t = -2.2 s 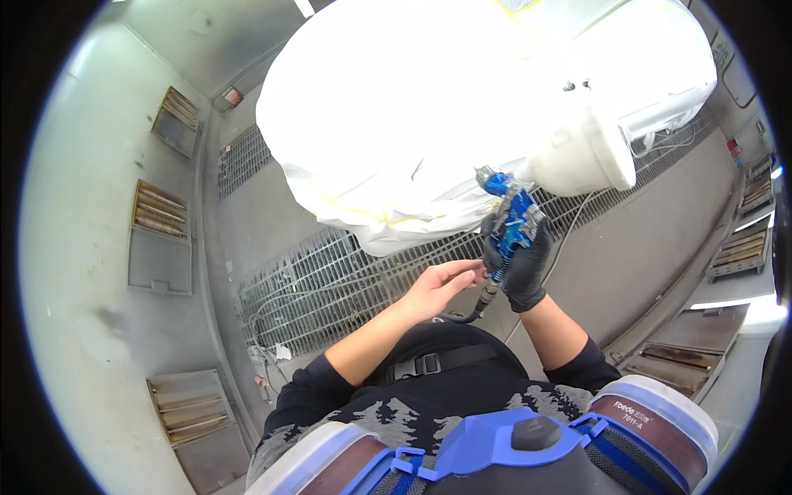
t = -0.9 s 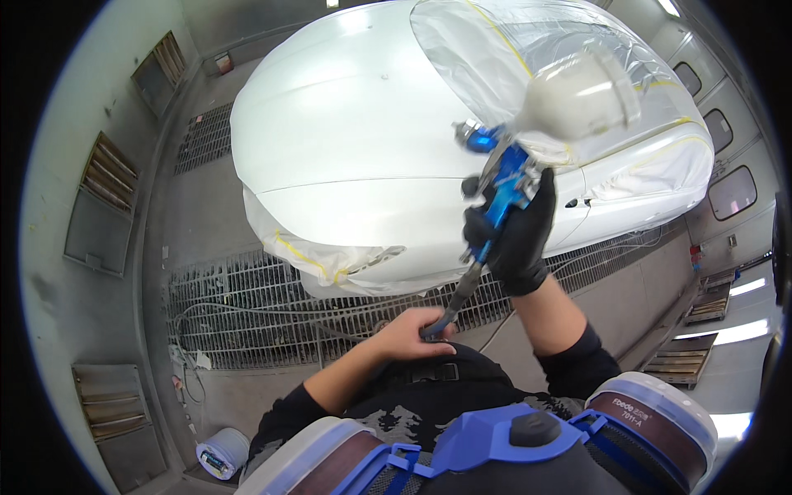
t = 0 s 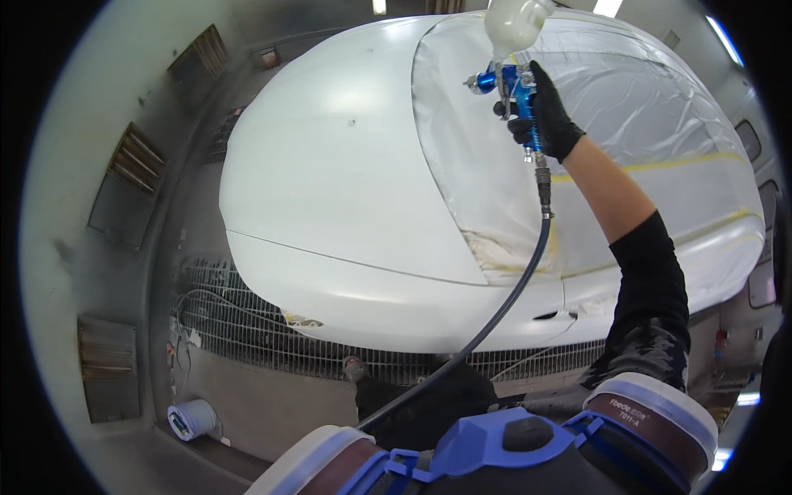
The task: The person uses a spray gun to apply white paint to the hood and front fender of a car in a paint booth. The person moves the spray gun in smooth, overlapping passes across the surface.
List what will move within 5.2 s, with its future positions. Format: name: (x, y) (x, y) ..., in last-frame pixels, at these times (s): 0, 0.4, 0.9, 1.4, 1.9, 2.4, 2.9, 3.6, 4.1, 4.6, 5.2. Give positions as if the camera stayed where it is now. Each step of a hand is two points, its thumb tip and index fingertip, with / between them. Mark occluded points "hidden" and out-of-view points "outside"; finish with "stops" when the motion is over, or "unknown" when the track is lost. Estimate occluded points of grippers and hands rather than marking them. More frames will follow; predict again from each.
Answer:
blue spray gun with white paint cup: (514, 79) (488, 63) (480, 63) (502, 89) (532, 123) (569, 170) (595, 227) (580, 269) (484, 341) (461, 374) (280, 373)
dark gray air hose: (476, 343) (462, 287) (486, 291) (528, 353) (550, 391) (548, 411) (548, 431) (463, 463) (347, 471) (332, 437) (253, 409)
left hand: (333, 417)/(329, 427) (360, 431)/(359, 444) (365, 452)/(368, 463) (365, 471)/(368, 485) (367, 479)/(370, 492) (377, 477)/outside (382, 473)/outside (304, 480)/outside (228, 465)/(230, 479) (203, 445)/(204, 459) (99, 378)/(106, 384)
right hand: (530, 63)/(503, 89) (500, 50)/(478, 67) (489, 47)/(472, 67) (511, 69)/(503, 100) (541, 111)/(536, 146) (582, 155)/(573, 193) (615, 207)/(589, 243) (613, 266)/(570, 292) (537, 364)/(459, 354) (504, 418)/(433, 371) (277, 416)/(287, 338)

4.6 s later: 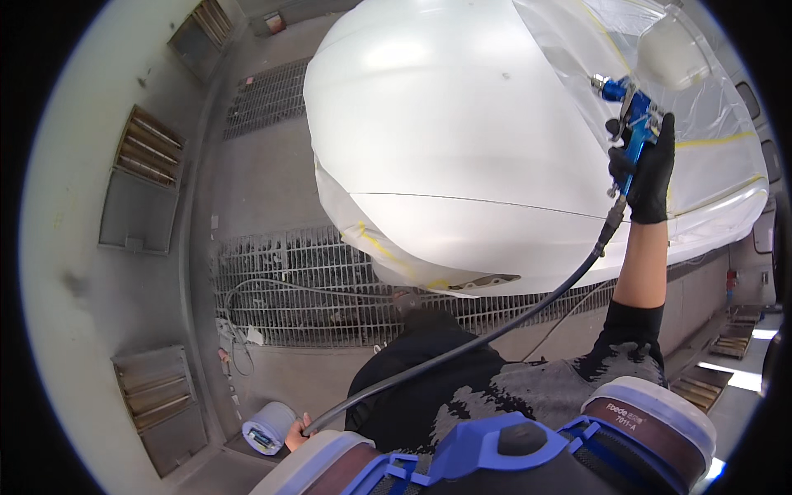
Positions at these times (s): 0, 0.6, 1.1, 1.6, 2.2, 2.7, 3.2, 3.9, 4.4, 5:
blue spray gun with white paint cup: (637, 103) (577, 78) outside outside outside outside (484, 66) (515, 117) (503, 70) (509, 60)
dark gray air hose: (468, 346) (354, 358) hidden hidden (225, 180) (257, 158) (303, 161) (329, 145) (348, 128) (342, 127)
left hand: (306, 414)/(307, 434) (146, 376)/(154, 383) unknown
right hand: (668, 116)/(619, 120) (600, 89)/(554, 78) outside outside/(311, 3) outside outside (516, 40)/(494, 56) (546, 104)/(521, 110) (534, 52)/(513, 59) (527, 47)/(513, 59)

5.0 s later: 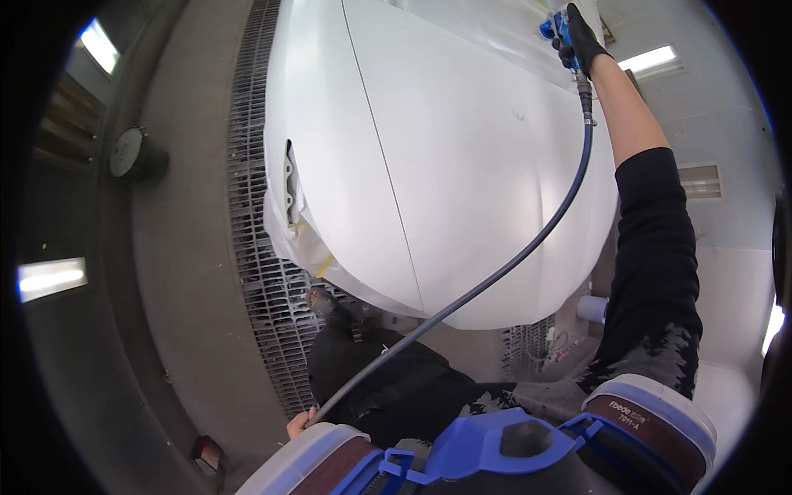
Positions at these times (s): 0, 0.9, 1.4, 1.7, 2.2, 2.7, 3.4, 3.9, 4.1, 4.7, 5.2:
blue spray gun with white paint cup: (559, 24) outside outside (160, 31) (129, 120) (416, 100) outside outside outside outside (358, 181)
dark gray air hose: (495, 277) (332, 242) (133, 278) (130, 330) (172, 382) (233, 299) (235, 225) (229, 163) (233, 166) (211, 226) (196, 244)
left hand: (319, 415)/(313, 426) (187, 358)/(181, 365) (113, 121)/(112, 98) (96, 111)/(85, 65) (66, 175)/(50, 142) (229, 309)/(227, 294) (168, 189)/(161, 196) (156, 161)/(148, 172) (160, 161)/(152, 172) (150, 183)/(154, 183) (171, 160)/(161, 167)
right hand: outside/(556, 16) outside (182, 45)/(223, 19) (112, 104)/(168, 19) (107, 184)/(130, 99) (446, 145)/(335, 119) outside outside outside outside (367, 199)/(343, 184)

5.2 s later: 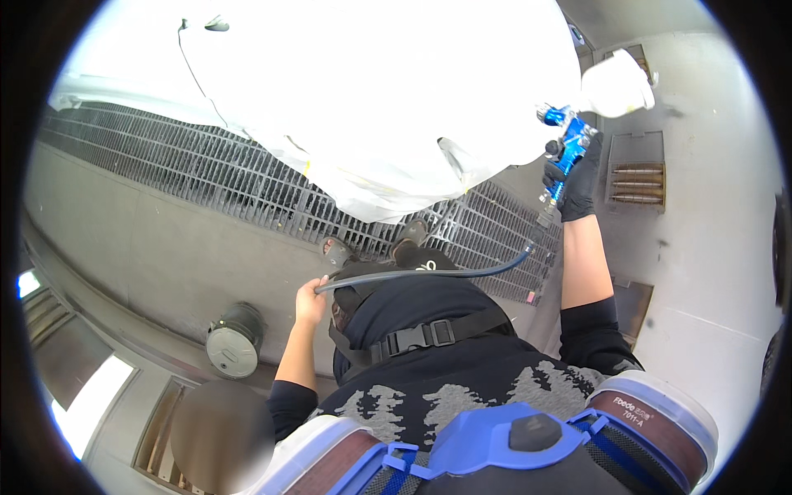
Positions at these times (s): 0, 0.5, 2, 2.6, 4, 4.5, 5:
blue spray gun with white paint cup: (575, 127) (535, 57) (550, 14) (616, 127) (505, 59) (597, 171) (554, 188)
dark gray air hose: (427, 273) (418, 268) (459, 211) (467, 237) (396, 261) (419, 275) (415, 292)
left hand: (326, 278)/(323, 293) (332, 301)/(331, 314) (368, 271)/(370, 289) (371, 264)/(368, 275) (331, 316)/(330, 330) (323, 294)/(322, 308) (324, 308)/(318, 321)
right hand: (599, 133)/(561, 133) (568, 56)/(519, 59) (569, 6)/(532, 14) (632, 128)/(606, 123) (562, 50)/(496, 71) (622, 184)/(579, 178) (582, 200)/(533, 203)

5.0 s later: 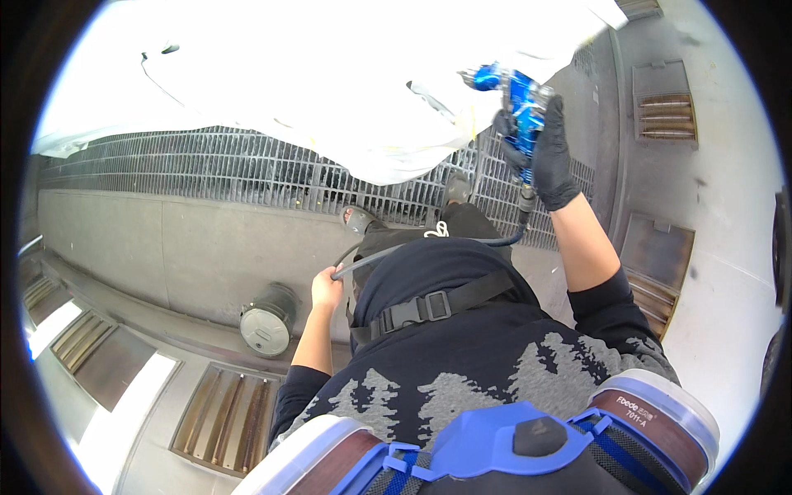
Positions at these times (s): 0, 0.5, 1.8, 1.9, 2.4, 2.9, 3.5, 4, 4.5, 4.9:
blue spray gun with white paint cup: (521, 89) (557, 122) (549, 156) (577, 158) (593, 132) (610, 99) (620, 98) (619, 80) (557, 1) (595, 18)
dark gray air hose: (433, 241) (441, 240) (445, 265) (458, 258) (478, 247) (494, 217) (516, 207) (512, 196) (475, 184) (493, 172)
left hand: (341, 266)/(338, 280) (364, 285)/(362, 295) (376, 302)/(373, 322) (388, 291)/(384, 308) (391, 279)/(387, 291) (427, 263)/(421, 274) (452, 242)/(448, 258) (432, 233)/(430, 249) (385, 233)/(384, 246) (387, 202)/(384, 220)
right hand: (556, 95)/(506, 112) (581, 127)/(542, 135) (562, 170)/(539, 162) (587, 172)/(565, 167) (613, 134)/(582, 142) (627, 99)/(600, 99) (635, 101)/(614, 101) (636, 84)/(609, 84) (591, 4)/(547, 11) (621, 19)/(582, 21)

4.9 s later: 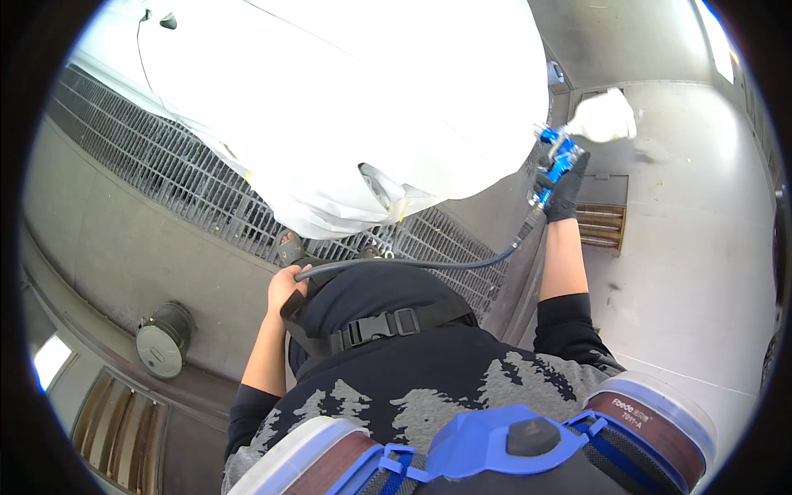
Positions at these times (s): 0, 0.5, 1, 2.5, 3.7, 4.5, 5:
blue spray gun with white paint cup: (563, 145) (518, 34) (551, 66) (575, 102) (573, 70) (579, 104) (555, 28)
dark gray air hose: (415, 264) (394, 245) (410, 254) (444, 219) (469, 215) (468, 236) (449, 165)
left hand: (308, 267)/(301, 283) (285, 286)/(283, 293) (298, 274)/(286, 291) (345, 266)/(334, 283) (378, 269)/(365, 279) (375, 269)/(363, 282) (366, 277)/(358, 293)
right hand: (588, 152)/(549, 145) (551, 30)/(497, 33) (581, 66)/(537, 64) (593, 99)/(563, 99) (592, 70)/(564, 68) (596, 107)/(570, 104) (575, 25)/(542, 21)

